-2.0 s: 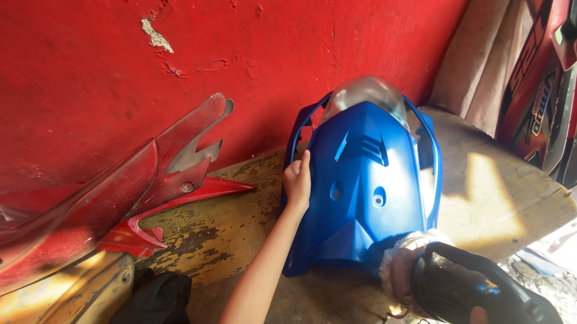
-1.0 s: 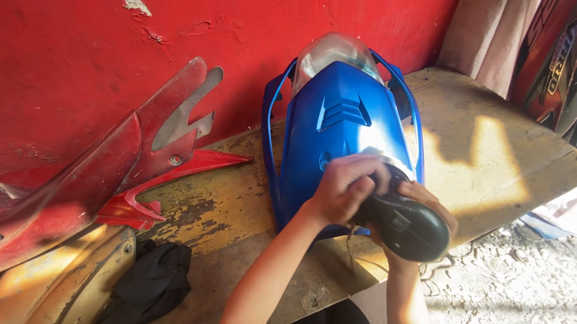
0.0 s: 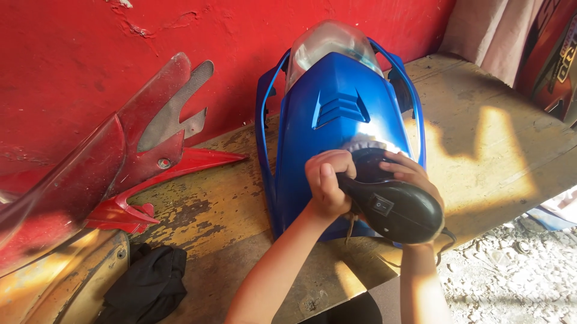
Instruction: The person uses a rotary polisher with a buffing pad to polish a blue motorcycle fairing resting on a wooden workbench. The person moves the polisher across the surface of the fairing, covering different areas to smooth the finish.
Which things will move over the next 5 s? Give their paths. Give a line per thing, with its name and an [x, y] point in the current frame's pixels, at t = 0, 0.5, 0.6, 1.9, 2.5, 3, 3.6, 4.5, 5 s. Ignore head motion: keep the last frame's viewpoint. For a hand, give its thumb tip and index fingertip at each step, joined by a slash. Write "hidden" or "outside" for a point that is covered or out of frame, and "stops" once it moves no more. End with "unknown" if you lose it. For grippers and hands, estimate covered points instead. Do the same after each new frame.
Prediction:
black electric polisher with buffing pad: [383, 193] [404, 198] [393, 193] [302, 202] [251, 211] [241, 220] [231, 235] [225, 248] [238, 222]
left hand: [332, 161]/[338, 177] [372, 158]/[372, 175] [357, 156]/[360, 173] [244, 185]/[267, 186] [193, 196]/[225, 205] [191, 212]/[211, 207] [176, 230]/[208, 235] [174, 255]/[208, 256] [184, 222]/[215, 225]
right hand: [359, 205]/[390, 173] [376, 210]/[406, 180] [369, 207]/[402, 175] [299, 205]/[307, 182] [254, 217]/[255, 194] [247, 217]/[247, 202] [228, 238]/[228, 221] [225, 264]/[214, 240] [237, 241]/[229, 216]

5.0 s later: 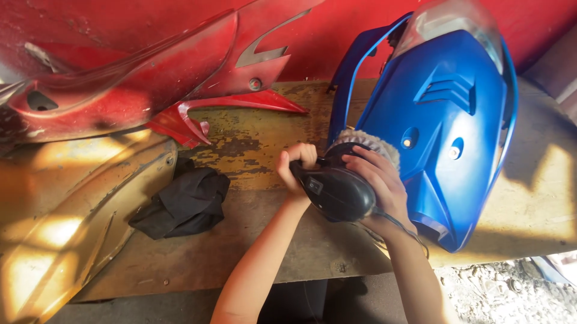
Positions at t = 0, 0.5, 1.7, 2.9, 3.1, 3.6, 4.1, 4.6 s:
black electric polisher with buffing pad: [344, 178] [394, 154] [502, 163] [557, 203] [557, 179] [568, 175] [546, 146] [524, 130]
left hand: [286, 158]/[303, 173] [345, 128]/[346, 147] [462, 116]/[445, 138] outside/[517, 170] [574, 174]/[511, 156] outside/[523, 148] [535, 149]/[528, 125] [509, 145]/[503, 127]
right hand: [341, 196]/[349, 169] [383, 169]/[406, 141] [476, 176]/[519, 147] [499, 189]/[554, 190] [502, 177]/[569, 175] [506, 177]/outside [521, 155]/outside [490, 150]/[524, 125]

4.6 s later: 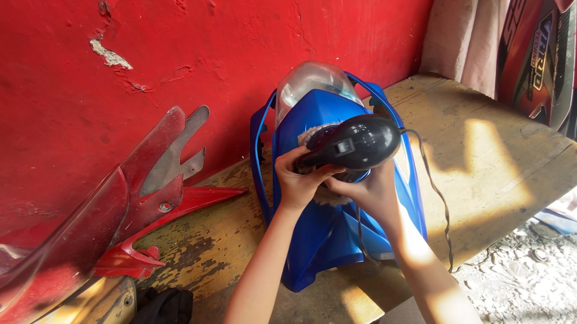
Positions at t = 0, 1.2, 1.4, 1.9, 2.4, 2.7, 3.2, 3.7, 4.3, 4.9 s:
black electric polisher with buffing pad: [344, 153] [333, 162] [309, 162] [300, 166] [272, 168] [273, 176] [257, 182] [250, 191] [230, 202] [235, 219]
left hand: [341, 169]/[330, 156] [324, 181]/[299, 176] [306, 184]/[283, 181] [301, 191]/[276, 188] [279, 194]/[256, 193] [278, 196]/[256, 195] [264, 200]/[244, 200] [255, 205]/[238, 207] [238, 211]/[226, 210] [237, 223]/[228, 222]
right hand: [329, 180]/[341, 149] [313, 193]/[334, 147] [297, 197]/[320, 143] [286, 202]/[302, 150] [262, 207]/[273, 151] [249, 216]/[262, 157] [242, 220]/[248, 161] [235, 228]/[244, 168] [229, 232]/[223, 182] [230, 247]/[221, 203]

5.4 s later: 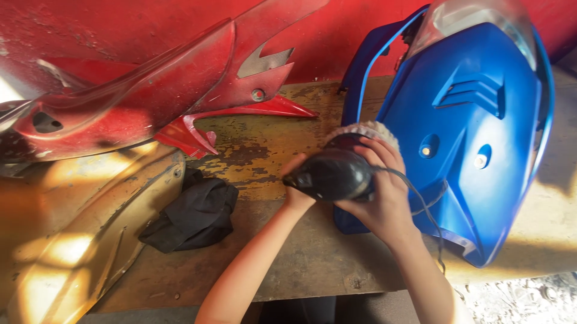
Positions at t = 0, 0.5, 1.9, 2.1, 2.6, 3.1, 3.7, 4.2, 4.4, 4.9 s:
black electric polisher with buffing pad: [344, 167] [334, 180] [376, 231] [391, 228] [435, 213] [481, 212] [496, 196] [529, 199] [529, 216] [545, 221]
left hand: [328, 170]/[323, 167] [321, 181]/[316, 180] [348, 227]/[334, 228] [362, 222]/[345, 221] [396, 197]/[378, 200] [445, 216]/[415, 200] [463, 199]/[438, 186] [491, 216]/[464, 186] [495, 214]/[469, 195] [506, 218]/[488, 196]
right hand: [335, 196]/[359, 147] [329, 208]/[350, 163] [377, 250]/[413, 228] [391, 245]/[434, 225] [429, 233]/[488, 207] [454, 235]/[526, 207] [470, 214]/[548, 195] [493, 216]/[575, 194] [498, 222]/[564, 203] [493, 225]/[576, 212]

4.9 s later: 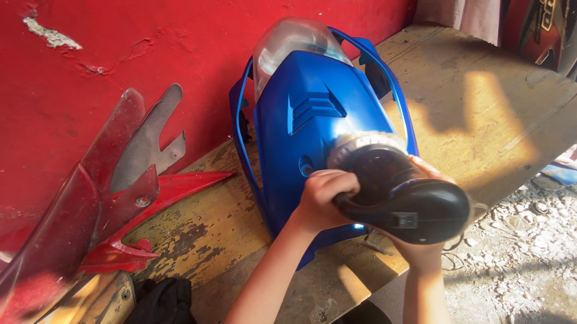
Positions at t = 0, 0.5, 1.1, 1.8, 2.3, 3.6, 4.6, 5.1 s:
black electric polisher with buffing pad: [397, 191] [414, 192] [442, 193] [448, 191] [464, 194] [477, 208] [457, 179] [421, 162]
left hand: [370, 204]/[345, 194] [390, 210]/[363, 193] [423, 218]/[397, 193] [437, 222]/[414, 188] [452, 221]/[430, 194] [476, 233]/[460, 203] [441, 205]/[419, 178] [408, 191]/[375, 166]
right hand: [365, 216]/[415, 169] [380, 217]/[434, 172] [404, 215]/[464, 178] [409, 211]/[480, 181] [421, 213]/[493, 188] [449, 216]/[497, 200] [419, 202]/[488, 171] [396, 193]/[449, 146]

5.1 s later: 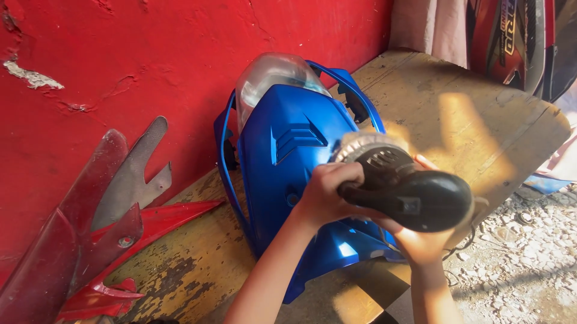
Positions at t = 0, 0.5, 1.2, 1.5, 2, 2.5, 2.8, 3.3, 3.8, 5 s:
black electric polisher with buffing pad: [397, 183] [380, 164] [359, 183] [328, 170] [312, 176] [310, 181] [337, 196] [411, 217] [410, 223] [390, 228]
blue motorcycle fairing with headlight: [308, 165] [308, 165] [308, 165] [308, 165] [308, 165] [308, 165] [308, 165] [313, 161] [317, 168] [298, 189]
left hand: [387, 212]/[353, 189] [370, 194]/[338, 176] [341, 207]/[309, 188] [320, 195]/[288, 184] [304, 197]/[274, 190] [293, 193]/[269, 194] [290, 200]/[257, 171] [249, 140]/[246, 142] [252, 138]/[261, 144] [386, 287]/[358, 219]
right hand: [376, 214]/[421, 166] [358, 197]/[403, 151] [333, 210]/[378, 162] [311, 202]/[355, 151] [302, 204]/[344, 160] [299, 206]/[335, 163] [323, 223]/[367, 184] [384, 237]/[448, 209] [379, 237]/[438, 209] [366, 245]/[412, 211]

